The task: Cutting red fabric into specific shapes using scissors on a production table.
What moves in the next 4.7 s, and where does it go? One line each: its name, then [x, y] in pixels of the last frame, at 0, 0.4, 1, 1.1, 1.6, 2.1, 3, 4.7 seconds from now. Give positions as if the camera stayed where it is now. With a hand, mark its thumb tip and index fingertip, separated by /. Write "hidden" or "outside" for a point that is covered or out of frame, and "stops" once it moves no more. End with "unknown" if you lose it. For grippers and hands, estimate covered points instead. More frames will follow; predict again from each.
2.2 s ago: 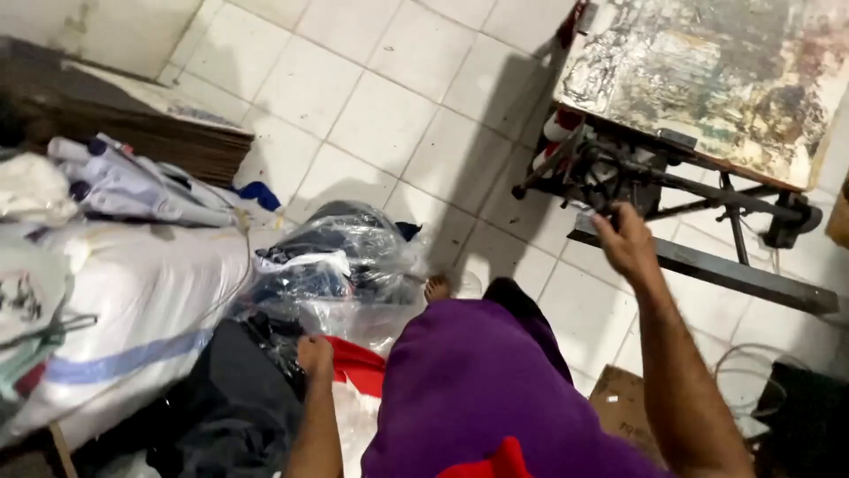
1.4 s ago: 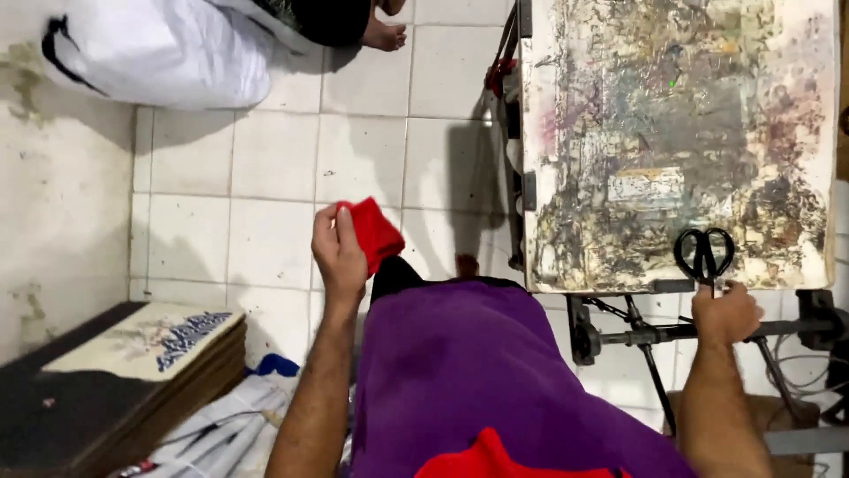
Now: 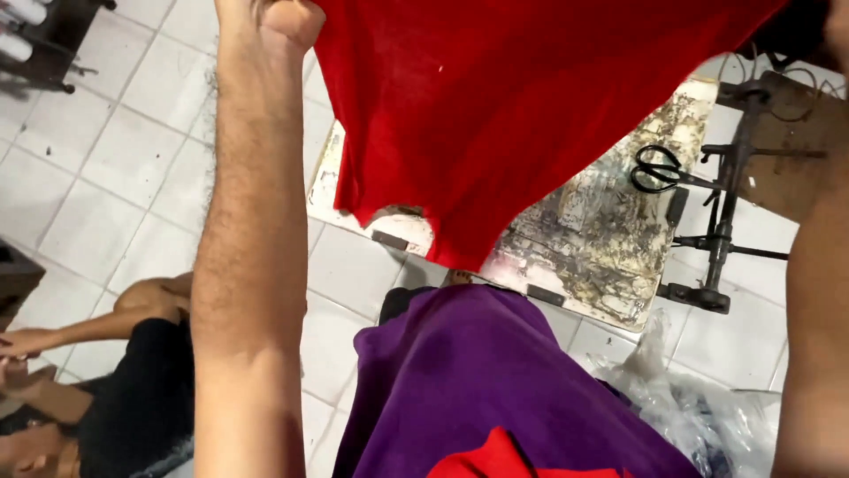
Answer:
red fabric piece: [464, 173] [555, 106] [473, 172] [468, 177] [462, 192] [458, 193] [452, 190] [514, 167]

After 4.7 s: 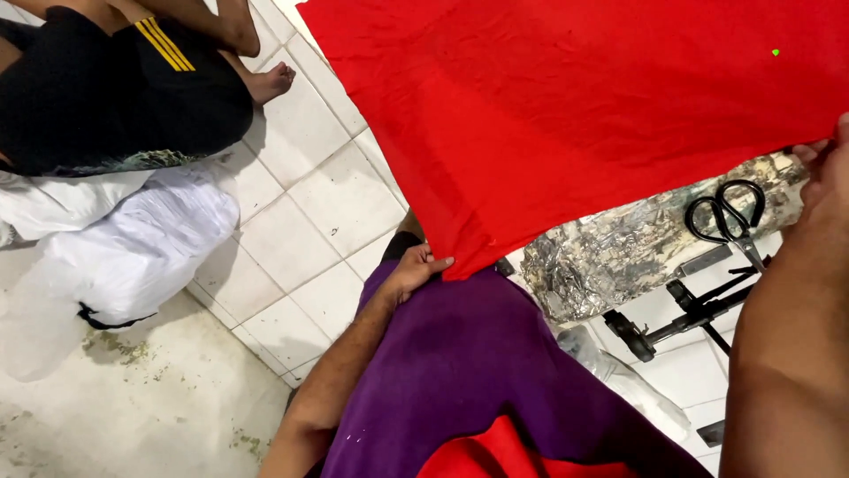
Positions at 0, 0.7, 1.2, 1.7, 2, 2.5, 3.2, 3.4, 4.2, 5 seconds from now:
red fabric piece: [564, 93] [554, 121] [628, 17] [565, 68] [541, 60] [498, 90] [543, 56] [551, 44] [558, 45] [531, 107]
left hand: [452, 261]/[456, 253] [325, 269]/[316, 249] outside outside outside outside outside outside outside [324, 19]/[299, 9]
right hand: [844, 110]/[825, 109] [833, 217]/outside unknown

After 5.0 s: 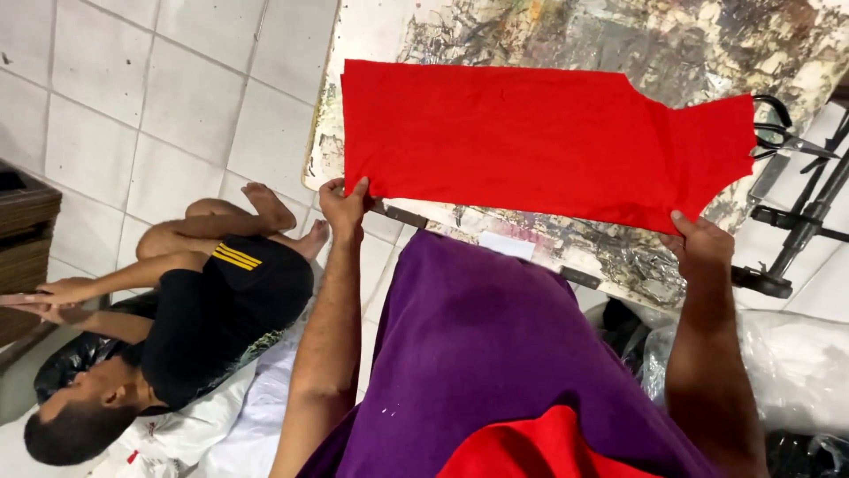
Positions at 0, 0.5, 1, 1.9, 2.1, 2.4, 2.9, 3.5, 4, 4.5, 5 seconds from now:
red fabric piece: [537, 143] [547, 107] [595, 54] [515, 167] [512, 167] [518, 167] [519, 160] [526, 164] [517, 158] [522, 162] [527, 163]
left hand: [364, 178]/[344, 181] [258, 82]/[216, 34] [310, 41]/[283, 3] [335, 142]/[330, 140] [349, 92]/[349, 83] [359, 86]/[357, 75] [352, 90]/[348, 92] [367, 44]/[366, 27] [411, 82]/[399, 49] [416, 152]/[391, 116] [412, 166]/[380, 131]

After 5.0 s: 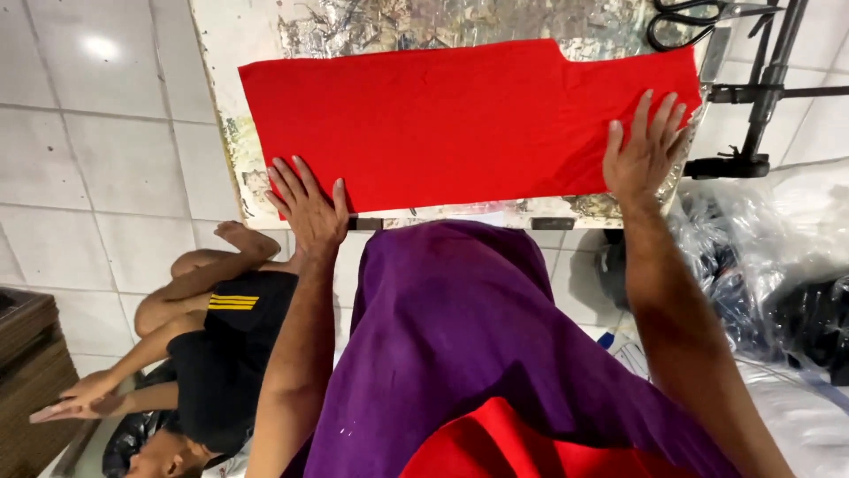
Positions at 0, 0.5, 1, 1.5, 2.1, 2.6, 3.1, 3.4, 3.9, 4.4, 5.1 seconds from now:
red fabric piece: [464, 129] [478, 123] [478, 120] [468, 95] [446, 80] [473, 73] [410, 67] [357, 99] [239, 278] [513, 147] [430, 147]
left hand: [343, 180]/[296, 156] [296, 252]/[293, 216] [283, 224]/[288, 207] [247, 118]/[257, 115] [214, 51]/[204, 47] [276, 124]/[284, 145] [266, 133]/[256, 143] [237, 128]/[202, 122] [381, 214]/[299, 160] [224, 231]/[219, 220] [285, 162]/[258, 164]
right hand: [613, 123]/[648, 93] [579, 205]/[584, 194] [597, 185]/[598, 181] [622, 81]/[621, 92] [612, 33]/[622, 30] [364, 51]/[368, 33] [259, 79]/[263, 70] [267, 113]/[245, 67] [160, 328]/[161, 287] outside [571, 133]/[583, 125]

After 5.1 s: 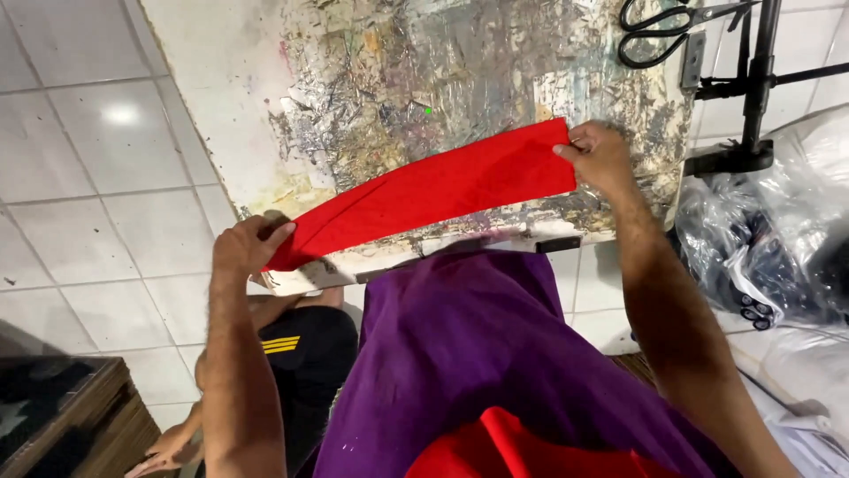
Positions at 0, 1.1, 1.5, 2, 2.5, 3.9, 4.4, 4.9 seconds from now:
red fabric piece: [424, 193] [437, 166] stops
black-handled scissors: [679, 21] [587, 237] [601, 316] outside outside outside outside outside
left hand: [294, 227]/[271, 230] [613, 253]/[637, 232] [622, 297]/[620, 287] outside outside unknown
right hand: [561, 149]/[573, 138] [615, 262]/[617, 267] [683, 390]/[655, 392] outside outside outside unknown

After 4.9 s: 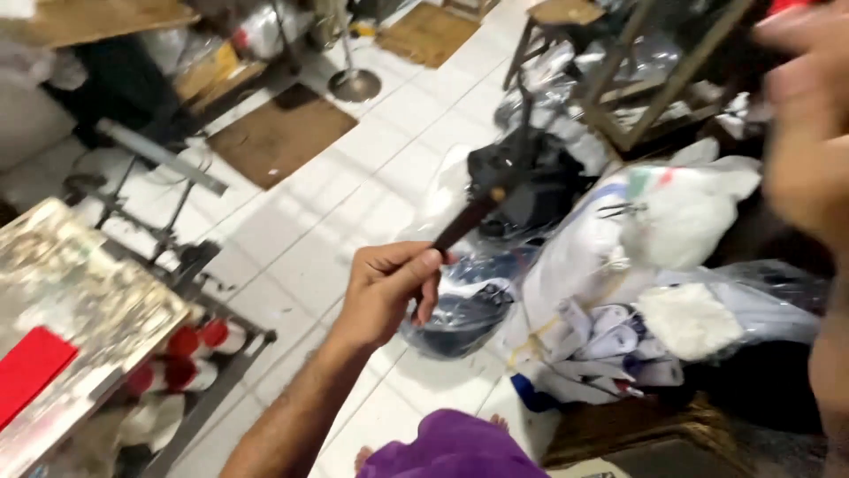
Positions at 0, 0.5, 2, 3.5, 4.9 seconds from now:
red fabric piece: [20, 378] [20, 378] outside outside outside
black-handled scissors: [496, 194] [244, 392] [84, 384] [54, 374] [38, 366]
left hand: [439, 256]/[458, 263] [168, 430]/[184, 437] [32, 367]/[34, 365] [26, 365]/[42, 360] [47, 377]/[57, 388]
right hand: [800, 63]/[767, 36] [287, 380]/[286, 360] [71, 394]/[94, 419] [44, 381]/[65, 408] [21, 372]/[51, 399]

